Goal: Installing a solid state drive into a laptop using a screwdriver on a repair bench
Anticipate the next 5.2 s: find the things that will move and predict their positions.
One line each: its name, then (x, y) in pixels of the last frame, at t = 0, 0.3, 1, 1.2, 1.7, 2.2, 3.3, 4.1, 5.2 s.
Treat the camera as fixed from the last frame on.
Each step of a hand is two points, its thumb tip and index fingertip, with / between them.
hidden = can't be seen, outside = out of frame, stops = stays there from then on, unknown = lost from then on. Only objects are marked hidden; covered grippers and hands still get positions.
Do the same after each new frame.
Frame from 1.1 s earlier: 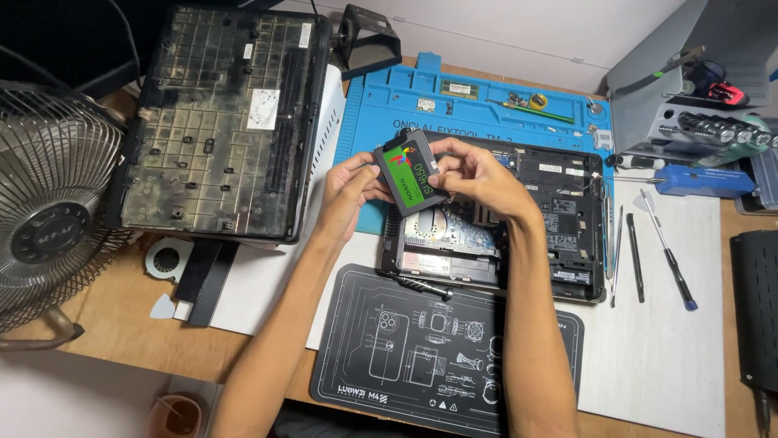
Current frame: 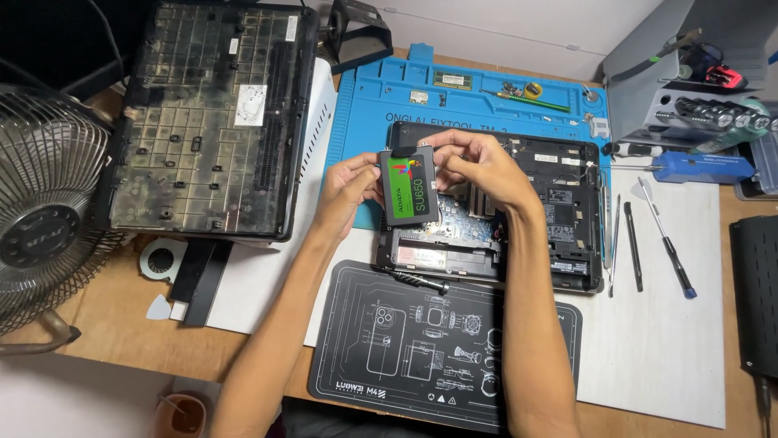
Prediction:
ADATA SSD with green label: (410, 185) (410, 186) (411, 190) (411, 191) (407, 187) (408, 188) (401, 160) (399, 158) (416, 142)
left hand: (380, 171)/(392, 165) (381, 171)/(394, 163) (385, 173)/(396, 163) (386, 174)/(397, 164) (380, 172)/(393, 162) (379, 172)/(392, 163) (372, 166)/(377, 144) (371, 170)/(375, 146) (363, 166)/(368, 150)
right hand: (437, 164)/(424, 147) (440, 167)/(425, 150) (432, 173)/(425, 162) (434, 174)/(425, 165) (437, 173)/(423, 164) (439, 170)/(424, 162) (430, 175)/(413, 152) (424, 156)/(420, 129) (432, 127)/(425, 135)

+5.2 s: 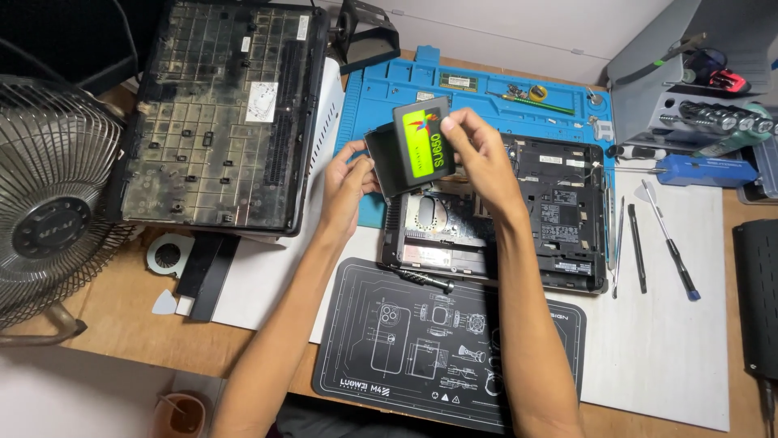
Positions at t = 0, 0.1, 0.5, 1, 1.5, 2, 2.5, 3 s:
ADATA SSD with green label: (424, 141) (441, 133) (442, 123) (403, 148) (392, 165) (393, 166) (345, 291) (251, 295)
black drive caddy bracket: (387, 164) (395, 161) (388, 168) (383, 182) (385, 191) (382, 192) (339, 320) (253, 321)
left hand: (370, 166)/(375, 149) (368, 165)/(375, 150) (361, 154)/(371, 143) (364, 148)/(377, 142) (379, 151)/(378, 136) (370, 157)/(372, 140) (326, 282)/(324, 253) (222, 287)/(211, 265)
right hand: (440, 127)/(433, 135) (462, 113)/(447, 117) (428, 138)/(449, 104) (391, 183)/(402, 114) (388, 188)/(393, 122) (404, 172)/(405, 122) (367, 274)/(369, 273) (295, 305)/(297, 278)

